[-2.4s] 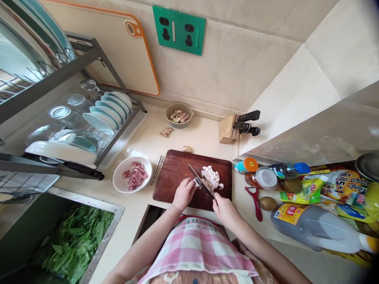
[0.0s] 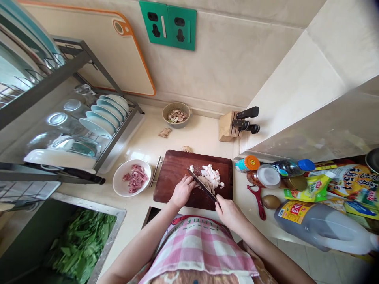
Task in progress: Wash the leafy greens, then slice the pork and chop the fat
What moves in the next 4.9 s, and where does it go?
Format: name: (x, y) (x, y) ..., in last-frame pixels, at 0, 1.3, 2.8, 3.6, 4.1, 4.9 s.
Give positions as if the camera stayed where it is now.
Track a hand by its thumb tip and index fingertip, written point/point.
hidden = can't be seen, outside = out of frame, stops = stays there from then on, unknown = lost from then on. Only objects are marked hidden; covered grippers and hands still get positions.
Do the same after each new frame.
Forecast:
cleaver with black handle: (205, 188) (205, 189) (206, 181) (206, 181) (207, 186) (195, 174)
left hand: (196, 186)/(199, 184) (195, 188)/(198, 187) (192, 193)/(197, 188) (197, 190)/(199, 188) (196, 188)/(199, 184) (192, 182)/(195, 180)
right hand: (218, 204)/(217, 207) (213, 200)/(212, 201) (214, 193)/(212, 194) (215, 195)/(214, 197) (218, 199)/(216, 201) (205, 190)/(204, 188)

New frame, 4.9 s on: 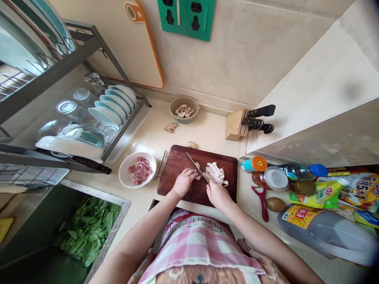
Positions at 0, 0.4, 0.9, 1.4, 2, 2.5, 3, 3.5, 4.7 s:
cleaver with black handle: (200, 170) (196, 168) (199, 174) (202, 179) (194, 170) (204, 175) (203, 178) (214, 188) (210, 186)
strip of pork fat: (198, 176) (201, 181) (202, 184) (202, 185) (201, 187) (200, 189) (202, 183) hidden hidden
left hand: (196, 178)/(199, 176) (199, 183)/(202, 182) (200, 185)/(204, 184) (201, 185)/(203, 184) (201, 185)/(204, 185) (200, 191)/(202, 187) (201, 185)/(203, 184) (199, 184)/(201, 183) (198, 185)/(200, 185)
right hand: (209, 188)/(208, 186) (207, 187)/(206, 183) (210, 191)/(209, 191) (215, 195)/(213, 195) (206, 186)/(205, 183) (214, 189)/(214, 191) (214, 193)/(213, 194) (227, 203)/(226, 205) (221, 198)/(221, 202)

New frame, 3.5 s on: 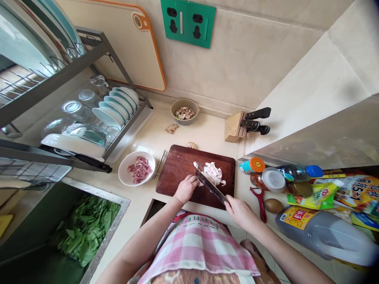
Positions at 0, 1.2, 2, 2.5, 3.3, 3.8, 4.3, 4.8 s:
cleaver with black handle: (213, 188) (208, 186) (205, 173) (211, 188) (190, 179) (181, 175) stops
white plate: (21, 47) (21, 47) (21, 47) (21, 47) (21, 47) (21, 47) outside (158, 92)
left hand: (198, 184)/(200, 183) (197, 184)/(199, 185) (199, 180)/(201, 181) (190, 166)/(192, 164) (172, 168)/(173, 166) (142, 182)/(146, 180) (134, 181)/(142, 178) (158, 187)/(164, 184)
right hand: (225, 202)/(224, 205) (220, 198)/(219, 202) (211, 184)/(210, 187) (231, 208)/(226, 202) (194, 197)/(192, 192) (71, 84)/(80, 84) outside/(1, 17) (177, 102)/(183, 106)

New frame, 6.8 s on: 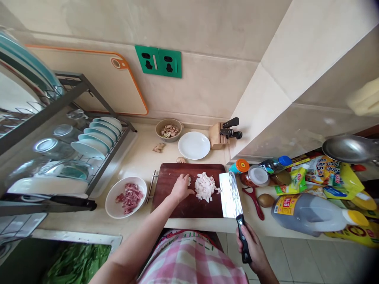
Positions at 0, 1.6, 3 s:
cleaver with black handle: (232, 200) (206, 150) (210, 154)
pile of chopped pork fat: (205, 186) (200, 145) (198, 152)
left hand: (193, 192)/(189, 175) (198, 148)/(197, 142) (200, 144)/(200, 144)
right hand: (241, 226)/(238, 231) (208, 153)/(211, 158) (215, 164)/(214, 167)

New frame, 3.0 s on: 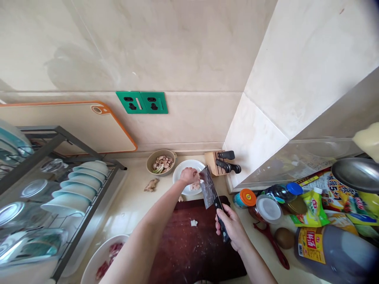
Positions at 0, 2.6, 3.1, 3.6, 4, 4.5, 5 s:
cleaver with black handle: (210, 190) hidden hidden hidden (213, 246) (215, 248) (219, 248)
left hand: (197, 176)/(197, 174) (155, 171)/(155, 168) (159, 172)/(158, 168) (207, 237)/(205, 222) (182, 259)/(184, 250) (167, 261)/(170, 252) (153, 267)/(157, 258)

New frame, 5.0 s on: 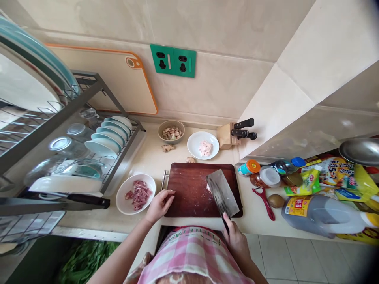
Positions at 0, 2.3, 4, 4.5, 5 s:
left hand: (172, 198)/(175, 194) (194, 141)/(193, 142) (163, 125)/(164, 126) (170, 132)/(170, 131) (191, 145)/(194, 143)

